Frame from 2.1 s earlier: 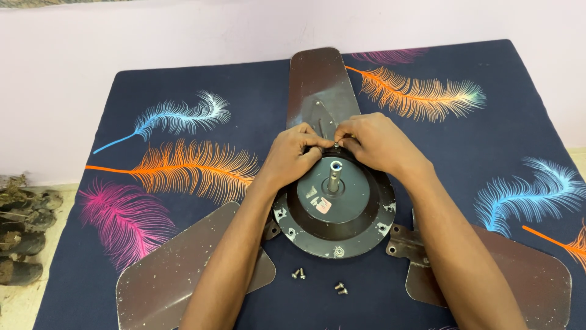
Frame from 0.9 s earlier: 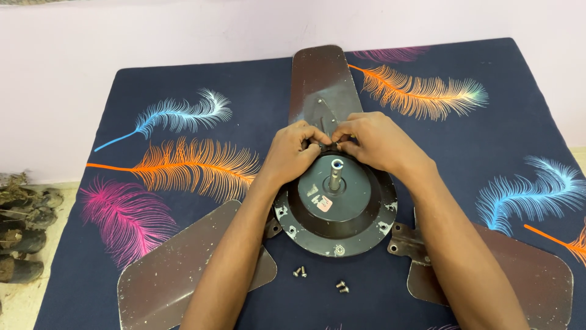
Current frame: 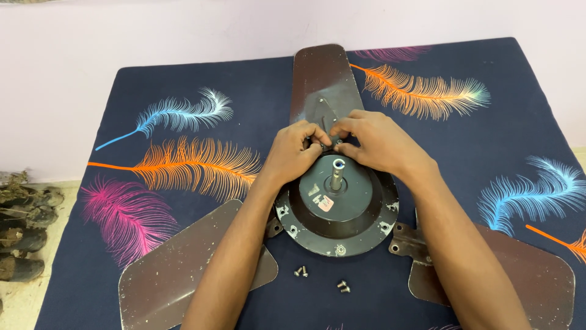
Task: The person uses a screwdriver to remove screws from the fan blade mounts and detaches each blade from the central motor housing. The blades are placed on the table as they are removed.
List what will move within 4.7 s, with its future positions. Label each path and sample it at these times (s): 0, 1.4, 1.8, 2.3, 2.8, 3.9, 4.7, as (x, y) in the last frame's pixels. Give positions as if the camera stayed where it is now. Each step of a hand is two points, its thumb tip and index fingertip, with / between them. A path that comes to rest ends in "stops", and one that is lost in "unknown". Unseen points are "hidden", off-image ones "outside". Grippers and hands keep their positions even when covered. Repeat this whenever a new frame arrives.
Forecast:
yellow-handled screwdriver: hidden hidden hidden (403, 252) (406, 264) (336, 121) (333, 122)
small metal screw: (338, 141) (341, 133) hidden hidden hidden (330, 261) (330, 261)
right hand: (341, 149)/(334, 135) (344, 135)/(340, 126) (379, 213)/(376, 204) (343, 281)/(335, 268) (340, 277)/(333, 263) (336, 99)/(326, 97) (332, 104)/(320, 100)

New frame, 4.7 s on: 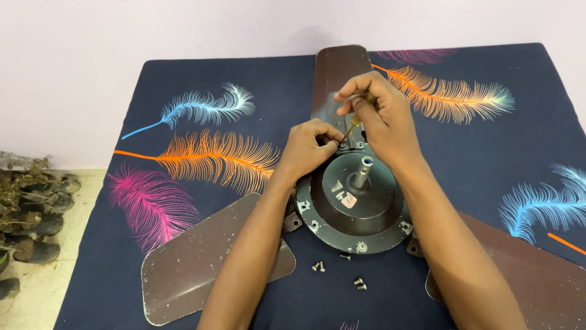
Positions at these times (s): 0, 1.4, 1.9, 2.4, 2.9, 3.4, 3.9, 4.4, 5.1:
yellow-handled screwdriver: (356, 118) (348, 117) (350, 118) (385, 120) (377, 128) stops
right hand: (357, 101)/(345, 96) (338, 105)/(338, 88) (350, 101)/(345, 84) (369, 140)/(357, 130) (366, 144)/(348, 138) stops

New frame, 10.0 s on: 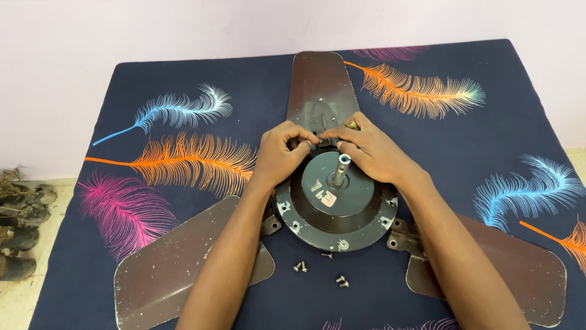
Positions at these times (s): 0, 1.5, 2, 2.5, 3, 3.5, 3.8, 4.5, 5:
brown metal fan blade: (321, 93) (321, 93) (315, 94) (308, 94) (303, 94) (295, 95) stops
small metal screw: (320, 141) (310, 134) (301, 127) (288, 122) (281, 120) (272, 122) (284, 155) (329, 275) hidden
left hand: (308, 144)/(314, 139) (309, 138)/(302, 133) (301, 128)/(295, 128) (287, 122)/(283, 125) (281, 117)/(277, 121) (271, 123)/(265, 127) (275, 128)/(266, 132) (327, 277)/(322, 269) (323, 266)/(313, 264)

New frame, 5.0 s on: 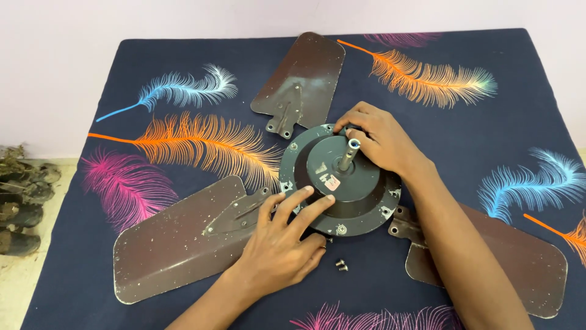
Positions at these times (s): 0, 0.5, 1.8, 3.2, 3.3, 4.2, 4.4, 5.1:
left hand: (322, 250)/(312, 247) (326, 248)/(315, 243) (280, 151)/(282, 143) (288, 150)/(291, 137) stops
right hand: (349, 134)/(340, 128) (349, 134)/(339, 127) (274, 120)/(282, 107) (278, 122)/(276, 91) (279, 122)/(275, 89) (277, 119)/(280, 97) (280, 120)/(276, 100) (283, 117)/(279, 90)

